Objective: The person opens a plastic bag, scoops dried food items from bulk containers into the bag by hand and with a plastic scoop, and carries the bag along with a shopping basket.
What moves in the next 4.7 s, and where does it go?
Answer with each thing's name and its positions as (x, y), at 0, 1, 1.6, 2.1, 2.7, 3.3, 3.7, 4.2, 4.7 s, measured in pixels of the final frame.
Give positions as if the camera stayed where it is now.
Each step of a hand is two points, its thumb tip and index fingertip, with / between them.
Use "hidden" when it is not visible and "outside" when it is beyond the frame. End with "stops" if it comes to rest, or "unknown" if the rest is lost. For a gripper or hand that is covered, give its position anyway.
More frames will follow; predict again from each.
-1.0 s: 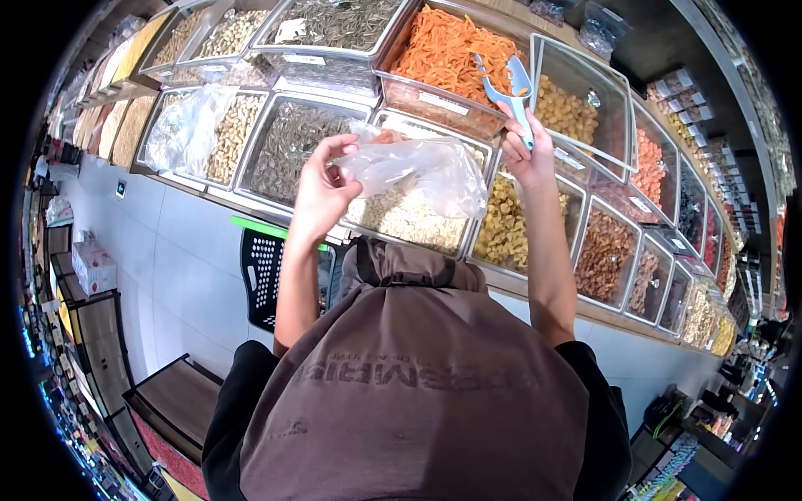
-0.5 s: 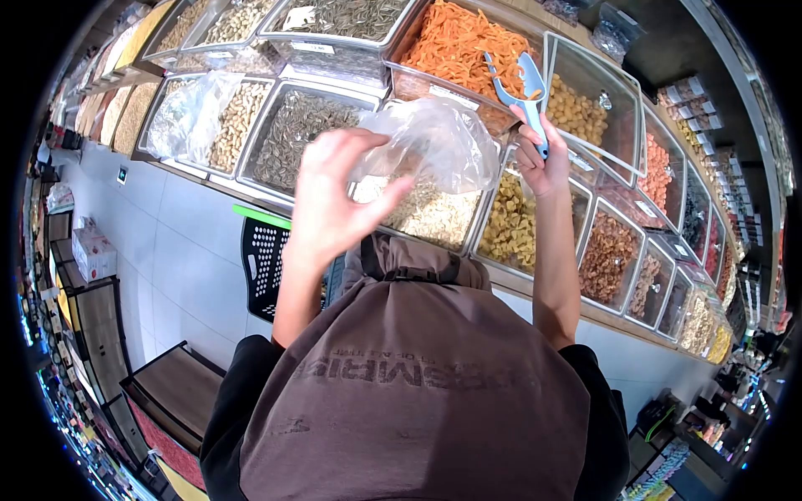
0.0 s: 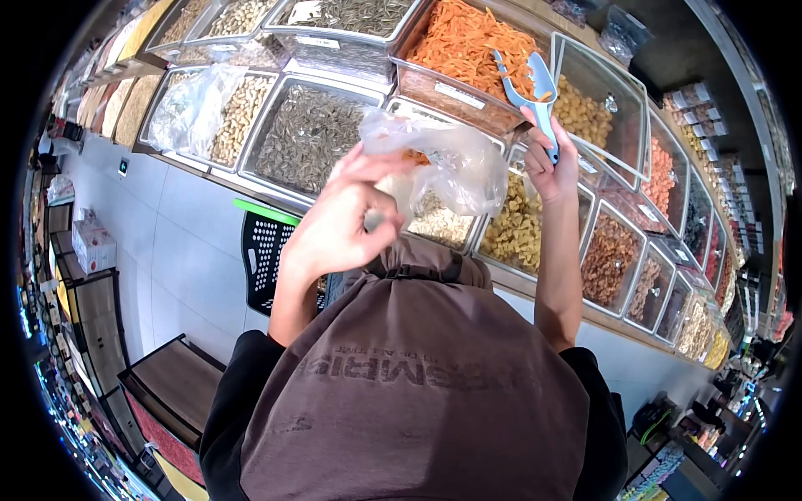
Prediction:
clear plastic bag: (436, 163) (427, 139) (411, 166) (413, 150) (416, 157) (347, 132) (371, 169) (370, 166) (372, 175)
light blue plastic scoop: (533, 90) (528, 98) (520, 133) (473, 181) (447, 137) (458, 154) (528, 120) (528, 198) (525, 186)
scoopful of orange dried strips: hidden (492, 68) (472, 107) (437, 173) (409, 148) (373, 134) (415, 148) (422, 145) (422, 152)
left hand: (390, 227)/(389, 230) (435, 199)/(426, 174) (385, 130)/(381, 136) (376, 92)/(393, 101) (363, 96)/(389, 108) (292, 96)/(314, 98) (260, 113)/(282, 115) (264, 120)/(283, 116) (275, 135)/(297, 133)
right hand: (556, 119)/(524, 109) (579, 154)/(526, 145) (586, 190)/(534, 192) (546, 215)/(507, 232) (476, 196)/(481, 196) (546, 207)/(524, 199) (597, 211)/(567, 193) (523, 247)/(532, 232) (497, 238)/(538, 219)

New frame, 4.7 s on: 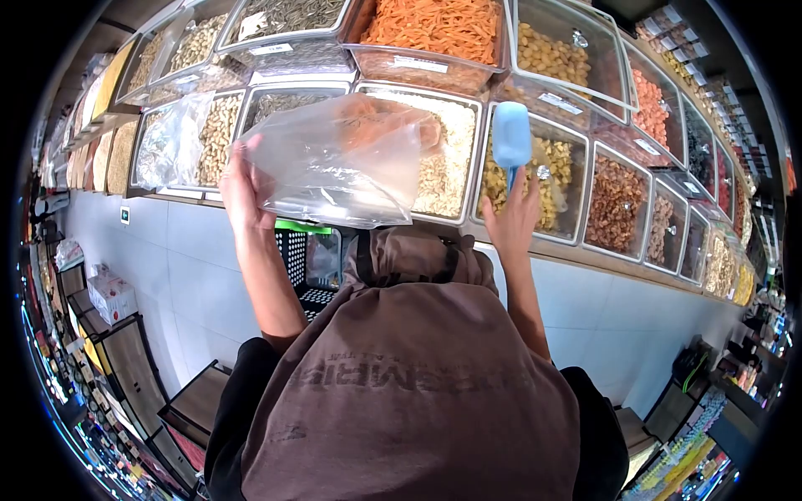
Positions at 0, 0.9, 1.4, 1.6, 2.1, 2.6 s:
clear plastic bag: (341, 159) (308, 226) (296, 325) (328, 333) (309, 343) (260, 307)
scoopful of orange dried strips: (386, 125) (353, 275) (323, 356) (336, 366) (307, 342) (284, 321)
left hand: (238, 144)/(260, 137) (188, 248)/(199, 203) (293, 351)/(313, 350) (316, 368)/(329, 366) (312, 364)/(325, 366) (263, 325)/(274, 324)
right hand: (490, 198)/(527, 169) (350, 191)/(340, 202) (335, 329)/(334, 330) (362, 345)/(361, 338) (319, 357)/(323, 358) (273, 304)/(284, 304)

